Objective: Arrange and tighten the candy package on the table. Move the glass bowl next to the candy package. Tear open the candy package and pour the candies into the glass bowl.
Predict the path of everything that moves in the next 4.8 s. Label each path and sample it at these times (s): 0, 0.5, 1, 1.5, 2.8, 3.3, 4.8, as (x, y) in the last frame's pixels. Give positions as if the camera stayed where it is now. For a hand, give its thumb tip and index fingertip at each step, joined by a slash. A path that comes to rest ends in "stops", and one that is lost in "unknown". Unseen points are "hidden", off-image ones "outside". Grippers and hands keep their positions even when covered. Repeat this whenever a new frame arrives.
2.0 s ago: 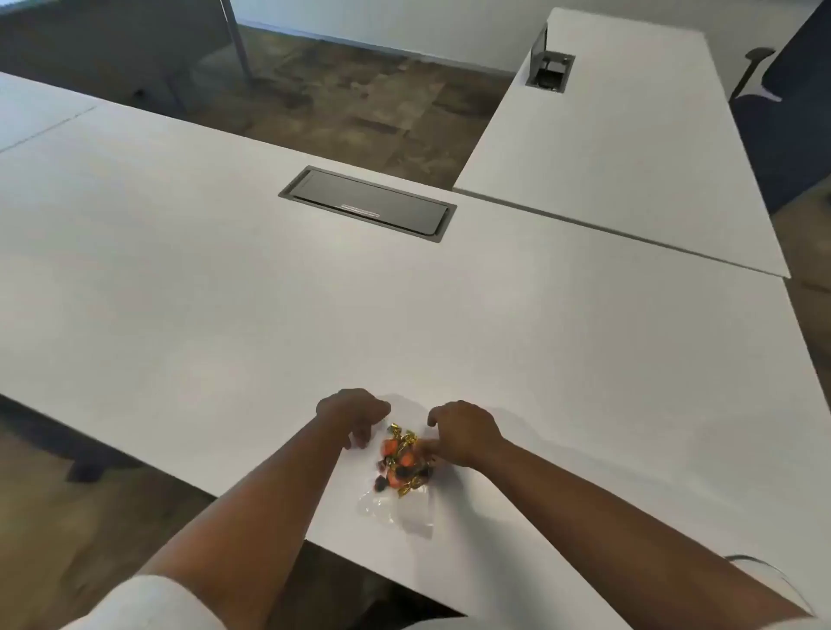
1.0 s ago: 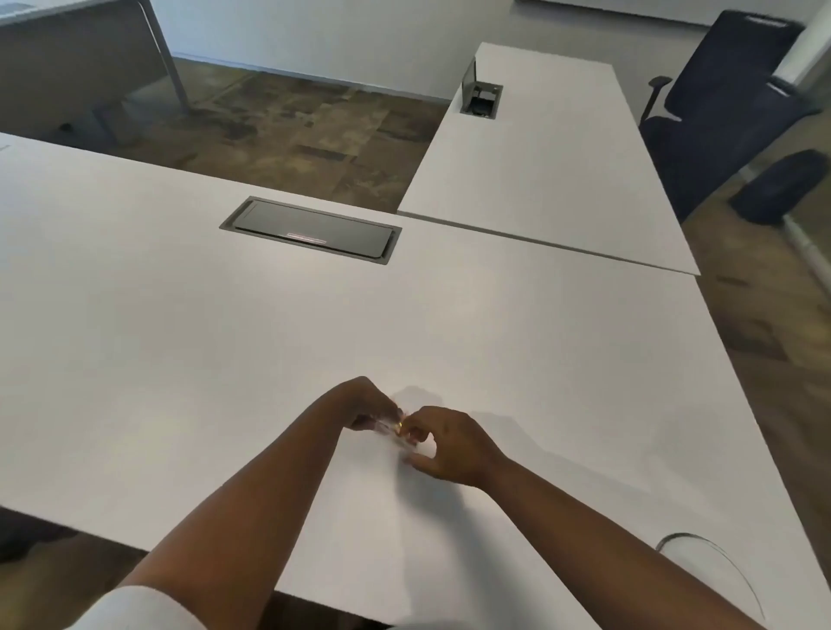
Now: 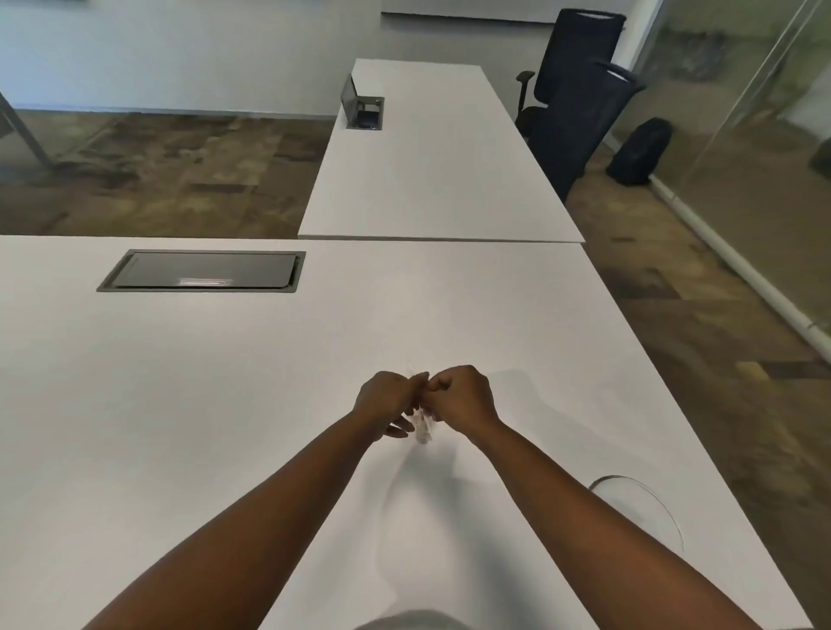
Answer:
clear plastic candy bag: (421, 416) (423, 414) (424, 416) (406, 414) (406, 409) (415, 398) (425, 378)
glass bowl: (635, 521) (635, 521) (633, 532) (507, 458) (471, 446) stops
bunch of orange and gold wrapped candies: (422, 427) (425, 424) (424, 425) (405, 421) (407, 418) (416, 412) (423, 392)
left hand: (428, 375)/(422, 405) (411, 395)/(418, 405) (408, 395)/(412, 407) (396, 398)/(401, 409) (399, 377)/(405, 392) (424, 360)/(418, 386) (405, 354)/(405, 368)
right hand: (423, 394)/(425, 413) (558, 431)/(539, 408) (636, 501)/(615, 505) (536, 460)/(519, 456) (395, 396)/(403, 391) (413, 386)/(414, 381) (456, 354)/(453, 362)

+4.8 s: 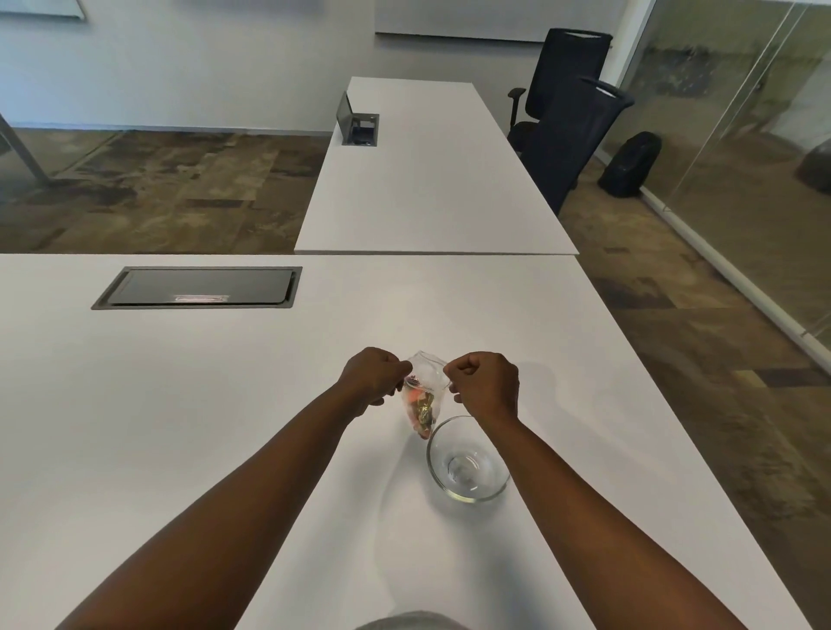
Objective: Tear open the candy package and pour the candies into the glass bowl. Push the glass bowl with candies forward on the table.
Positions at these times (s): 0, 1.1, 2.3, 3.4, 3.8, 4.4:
clear plastic candy bag: (422, 394) (477, 397) (468, 436) (461, 419) (455, 388) (387, 451)
bunch of orange and gold wrapped candies: (419, 408) (492, 403) (472, 451) (462, 468) stops
left hand: (402, 370)/(401, 384) (435, 392)/(452, 366) (433, 437)/(435, 436) (431, 443)/(429, 442) (448, 402)/(451, 400) (376, 460)/(376, 461)
right hand: (453, 369)/(449, 376) (490, 401)/(484, 398) (482, 439)/(480, 420) (485, 398)/(474, 395) (475, 366)/(463, 355) (502, 401)/(491, 404)

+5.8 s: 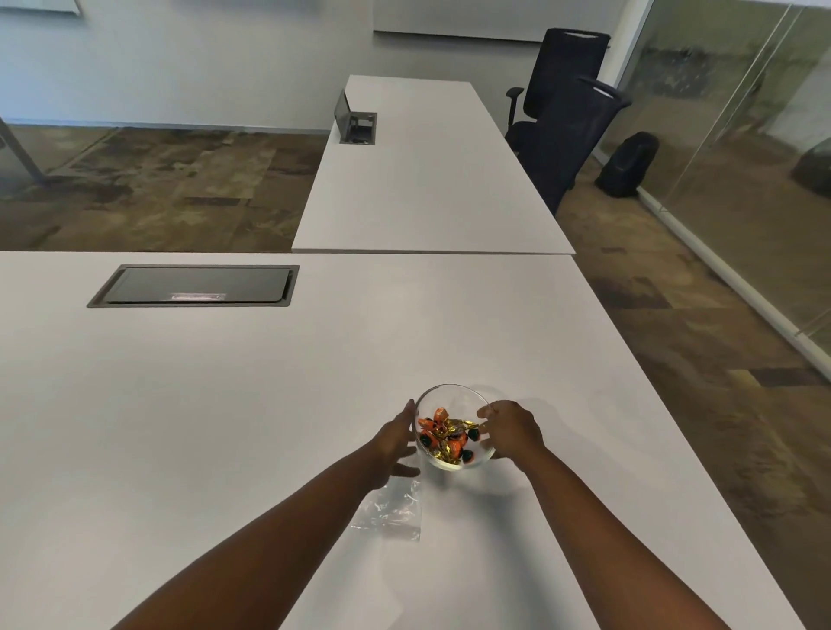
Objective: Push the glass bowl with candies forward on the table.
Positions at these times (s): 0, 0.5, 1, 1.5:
glass bowl: (454, 426) (452, 381) (450, 328) (450, 322)
bunch of orange and gold wrapped candies: (448, 438) (447, 390) (447, 334) (449, 326)
left hand: (412, 402)/(422, 417) (420, 368)/(428, 379) (418, 316)/(428, 325) (423, 315)/(429, 322)
right hand: (487, 432)/(479, 417) (491, 367)/(471, 369) (481, 324)/(472, 321) (480, 318)/(468, 317)

